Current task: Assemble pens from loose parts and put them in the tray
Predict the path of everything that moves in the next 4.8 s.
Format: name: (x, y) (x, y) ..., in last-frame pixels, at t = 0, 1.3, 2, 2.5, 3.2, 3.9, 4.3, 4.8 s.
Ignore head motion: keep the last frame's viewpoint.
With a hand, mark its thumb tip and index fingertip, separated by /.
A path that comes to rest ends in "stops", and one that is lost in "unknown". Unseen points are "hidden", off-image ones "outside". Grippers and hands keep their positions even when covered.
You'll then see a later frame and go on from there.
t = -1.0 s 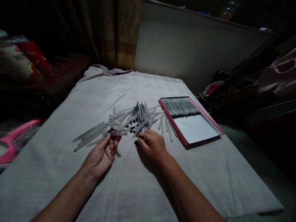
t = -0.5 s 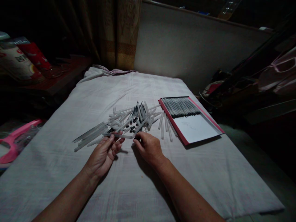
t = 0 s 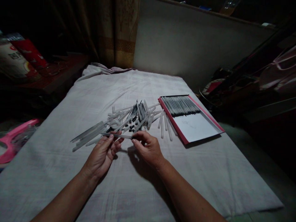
translucent pen with black refill: (117, 136) (117, 136) (118, 136) (117, 136) (117, 137) (119, 138) (144, 122) (146, 121)
small black pen end plug: (132, 138) (133, 139) (135, 141) (133, 139) (133, 141) (135, 144) hidden hidden
left hand: (113, 138)/(115, 134) (115, 137)/(115, 134) (114, 137)/(115, 134) (114, 138)/(115, 134) (117, 137)/(115, 135) (123, 137)/(120, 136) (113, 126)/(118, 123) (120, 122)/(120, 120)
right hand: (134, 141)/(132, 139) (133, 142)/(131, 139) (133, 142)/(132, 137) (133, 141)/(132, 141) (134, 141)/(134, 148) (129, 146)/(128, 137) (148, 129)/(144, 128) (151, 129)/(148, 127)

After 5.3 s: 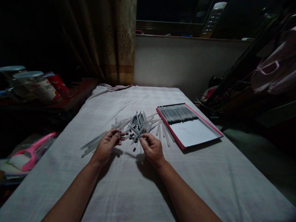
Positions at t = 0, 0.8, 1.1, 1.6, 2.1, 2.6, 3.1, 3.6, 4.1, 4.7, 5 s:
translucent pen with black refill: (136, 132) (128, 143) (130, 147) (129, 148) (170, 110) (169, 113) (169, 112) hidden hidden hidden hidden
translucent pen cap: (118, 134) (118, 141) (123, 145) (123, 146) (167, 106) (165, 109) (165, 108) hidden hidden hidden hidden
translucent pen barrel: hidden hidden hidden hidden (136, 135) (136, 135) (136, 135) (135, 136) (125, 139) (129, 139) (128, 138)
left hand: (121, 134)/(119, 132) (124, 143)/(125, 142) (128, 146)/(128, 147) (128, 146)/(128, 149) (125, 139)/(125, 135) (125, 139)/(126, 136) (124, 139)/(126, 137) (124, 139)/(126, 137) (125, 143)/(126, 138) stops
right hand: (140, 139)/(140, 139) (138, 147)/(136, 148) (137, 150)/(136, 154) (137, 150)/(136, 155) (173, 113)/(173, 115) (170, 114)/(170, 115) (171, 114)/(170, 115) (143, 131)/(139, 128) (135, 138)/(134, 137) (147, 140)/(143, 139) (147, 136)/(144, 134)

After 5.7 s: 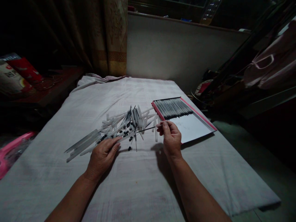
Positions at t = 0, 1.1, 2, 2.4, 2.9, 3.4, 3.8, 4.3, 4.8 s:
thin black ink refill: (148, 129) (148, 129) (141, 136) (140, 136) (149, 131) (137, 135) hidden hidden hidden
small black pen end plug: (129, 149) (129, 149) (129, 149) (129, 149) (129, 149) (129, 149) (129, 148) (137, 134) (136, 137)
right hand: (163, 122)/(160, 125) (164, 122)/(161, 125) (156, 126)/(152, 128) (155, 125)/(151, 129) (167, 122)/(162, 126) (146, 132)/(142, 130) (130, 150)/(129, 151) (139, 138)/(136, 135) (139, 139)/(134, 137)

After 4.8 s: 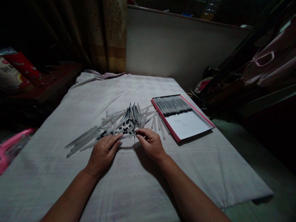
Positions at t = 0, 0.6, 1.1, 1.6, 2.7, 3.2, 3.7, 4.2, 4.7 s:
right hand: (138, 135)/(134, 133) (138, 135)/(135, 137) (139, 135)/(139, 144) (138, 136)/(137, 139) (139, 137)/(138, 139) (139, 138)/(137, 136) (139, 138)/(137, 136) (139, 137)/(138, 139) (137, 137)/(136, 136)

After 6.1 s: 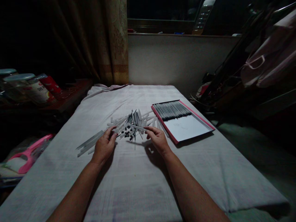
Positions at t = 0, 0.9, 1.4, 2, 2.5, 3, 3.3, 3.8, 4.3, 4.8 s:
translucent pen barrel: (138, 128) (127, 137) (125, 139) (157, 107) (166, 110) (165, 110) (165, 110) hidden hidden hidden
translucent pen cap: (116, 130) (115, 136) (117, 138) (152, 103) (162, 106) (162, 106) (161, 106) hidden hidden hidden
translucent pen barrel: hidden hidden hidden hidden hidden hidden hidden hidden (144, 125) (145, 137)
left hand: (116, 134)/(116, 129) (118, 135)/(117, 136) (120, 135)/(119, 137) (113, 134)/(116, 132) (118, 136)/(119, 133) (119, 136)/(120, 133) (119, 136)/(120, 133) (114, 136)/(115, 133) (115, 137)/(115, 134) (124, 139)/(125, 138)
right hand: (146, 131)/(143, 129) (137, 139)/(134, 138) (134, 142)/(130, 142) (164, 111)/(162, 112) (168, 110)/(169, 111) (167, 112)/(167, 113) (169, 112)/(167, 114) (159, 112)/(157, 112) (143, 127)/(142, 124) (146, 132)/(144, 127)

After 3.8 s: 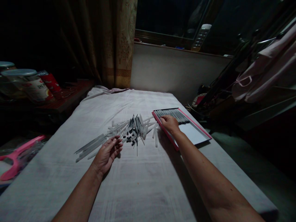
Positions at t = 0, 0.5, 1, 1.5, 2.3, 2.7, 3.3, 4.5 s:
translucent pen barrel: hidden (146, 130) (148, 143) (155, 134) (141, 138) (141, 138) (140, 140) (138, 139)
thin black ink refill: hidden hidden hidden (133, 130) (121, 142) (122, 143) (123, 141) (121, 140)
left hand: (117, 141)/(118, 138) (118, 142)/(118, 138) (128, 144)/(128, 143) (136, 139)/(134, 140) (116, 147)/(116, 147) (117, 148)/(116, 148) (119, 147)/(118, 147) (115, 144)/(112, 144)
right hand: (161, 119)/(159, 119) (145, 132)/(144, 129) (150, 138)/(147, 132) (155, 134)/(152, 132) (150, 141)/(144, 137) (150, 142)/(144, 137) (148, 142)/(143, 138) (145, 144)/(140, 141)

